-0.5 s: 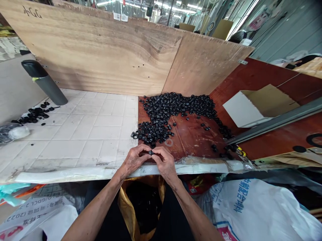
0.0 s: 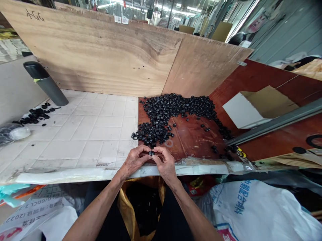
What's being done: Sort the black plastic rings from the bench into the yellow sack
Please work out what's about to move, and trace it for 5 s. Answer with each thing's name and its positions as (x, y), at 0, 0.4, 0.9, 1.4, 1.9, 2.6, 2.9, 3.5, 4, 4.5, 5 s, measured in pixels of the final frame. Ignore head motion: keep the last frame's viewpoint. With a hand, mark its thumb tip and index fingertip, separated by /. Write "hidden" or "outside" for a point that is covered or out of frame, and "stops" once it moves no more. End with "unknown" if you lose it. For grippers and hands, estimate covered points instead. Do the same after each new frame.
black plastic ring: (151, 153) (151, 153) (151, 152) (151, 172) hidden hidden hidden hidden hidden hidden hidden
black plastic ring: hidden hidden hidden hidden (158, 143) (151, 153) stops
left hand: (152, 156)/(152, 153) (151, 155)/(152, 152) (151, 155)/(151, 153) (147, 174)/(152, 173) (151, 146)/(152, 147) (143, 152)/(144, 149) (147, 156)/(148, 151) stops
right hand: (154, 154)/(154, 150) (153, 153)/(152, 149) (154, 156)/(153, 153) (152, 168)/(155, 175) (159, 147)/(159, 140) (152, 154)/(150, 149) (152, 155)/(148, 151) (152, 153)/(152, 149) (151, 155)/(150, 153) (151, 154)/(150, 150) (151, 152)/(150, 147)

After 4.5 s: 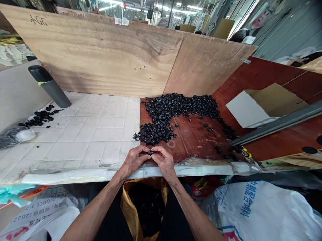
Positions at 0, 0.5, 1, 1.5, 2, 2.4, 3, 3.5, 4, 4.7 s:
black plastic ring: (150, 153) (151, 153) (151, 153) (154, 171) (150, 168) hidden hidden hidden hidden hidden
left hand: (150, 156)/(150, 153) (151, 155)/(151, 154) (150, 155)/(150, 153) (149, 173)/(156, 172) (150, 173)/(150, 170) (149, 181)/(157, 177) (155, 153)/(154, 146) (156, 154)/(154, 150) (152, 156)/(154, 152) (158, 157)/(156, 154)
right hand: (153, 155)/(152, 150) (153, 152)/(152, 148) (154, 155)/(153, 157) (154, 162)/(155, 176) (154, 169)/(152, 171) (153, 170)/(155, 180) (165, 140)/(166, 131) (168, 155)/(167, 148) (161, 156)/(158, 152) (161, 155)/(159, 153)

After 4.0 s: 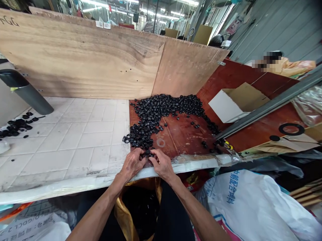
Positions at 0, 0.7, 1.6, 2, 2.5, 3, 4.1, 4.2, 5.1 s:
black plastic ring: hidden hidden hidden hidden hidden hidden (150, 153) (149, 152) (142, 156)
left hand: (143, 158)/(145, 154) (149, 158)/(147, 155) (148, 157)/(149, 155) (148, 159)/(149, 156) (146, 160)/(147, 157) (146, 160)/(147, 158) (140, 151)/(142, 152) (138, 154)/(141, 153) (142, 160)/(143, 155)
right hand: (151, 157)/(149, 153) (151, 156)/(150, 154) (151, 154)/(151, 160) (151, 156)/(150, 161) (150, 158)/(149, 163) (149, 160)/(148, 160) (148, 154)/(148, 152) (149, 154)/(148, 151) (145, 158)/(144, 153)

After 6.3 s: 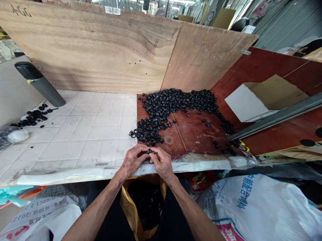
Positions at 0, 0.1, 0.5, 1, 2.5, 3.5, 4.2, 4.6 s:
black plastic ring: (149, 152) (149, 152) (149, 151) (148, 152) (150, 152) (149, 152) (148, 151) (148, 163)
left hand: (149, 154)/(150, 151) (149, 155)/(150, 151) (149, 154)/(150, 150) (149, 154)/(149, 151) (150, 154)/(149, 150) (150, 155)/(150, 152) (149, 153)/(148, 150) (145, 167)/(149, 164)
right hand: (152, 154)/(149, 150) (152, 153)/(149, 152) (152, 153)/(150, 152) (152, 154)/(150, 154) (151, 154)/(150, 152) (152, 154)/(151, 148) (152, 154)/(151, 156) (150, 164)/(150, 165)

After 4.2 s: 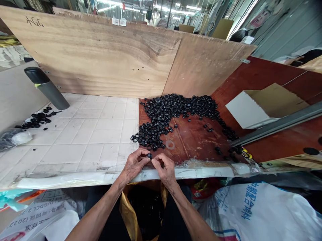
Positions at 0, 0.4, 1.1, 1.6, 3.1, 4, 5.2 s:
black plastic ring: (150, 156) (150, 168) hidden hidden hidden hidden hidden
left hand: (150, 158)/(150, 155) (147, 172)/(151, 169) (148, 153)/(150, 151) (151, 157)/(150, 152) (151, 157)/(153, 152) (147, 159)/(146, 156) (149, 157)/(149, 151)
right hand: (154, 159)/(153, 161) (152, 169)/(151, 170) (156, 151)/(155, 148) (155, 156)/(152, 152) (156, 155)/(156, 160) (156, 158)/(158, 159) (153, 155)/(154, 150)

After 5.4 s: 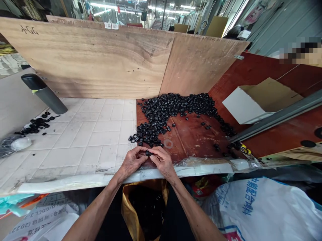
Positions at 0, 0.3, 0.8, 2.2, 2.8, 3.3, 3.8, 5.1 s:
black plastic ring: (148, 153) (149, 153) (148, 154) (148, 177) hidden hidden hidden hidden
black plastic ring: hidden hidden hidden hidden (152, 147) (153, 147) (150, 148) (144, 152)
left hand: (147, 157)/(147, 151) (148, 158)/(148, 151) (147, 158)/(148, 152) (143, 183)/(151, 178) (139, 147)/(142, 148) (140, 152)/(143, 152) (143, 156)/(145, 151) (143, 154)/(144, 152)
right hand: (151, 156)/(148, 151) (151, 156)/(150, 154) (152, 154)/(150, 150) (148, 171)/(153, 181) (150, 148)/(149, 147) (151, 149)/(149, 147) (150, 150)/(150, 145) (147, 152)/(147, 144)

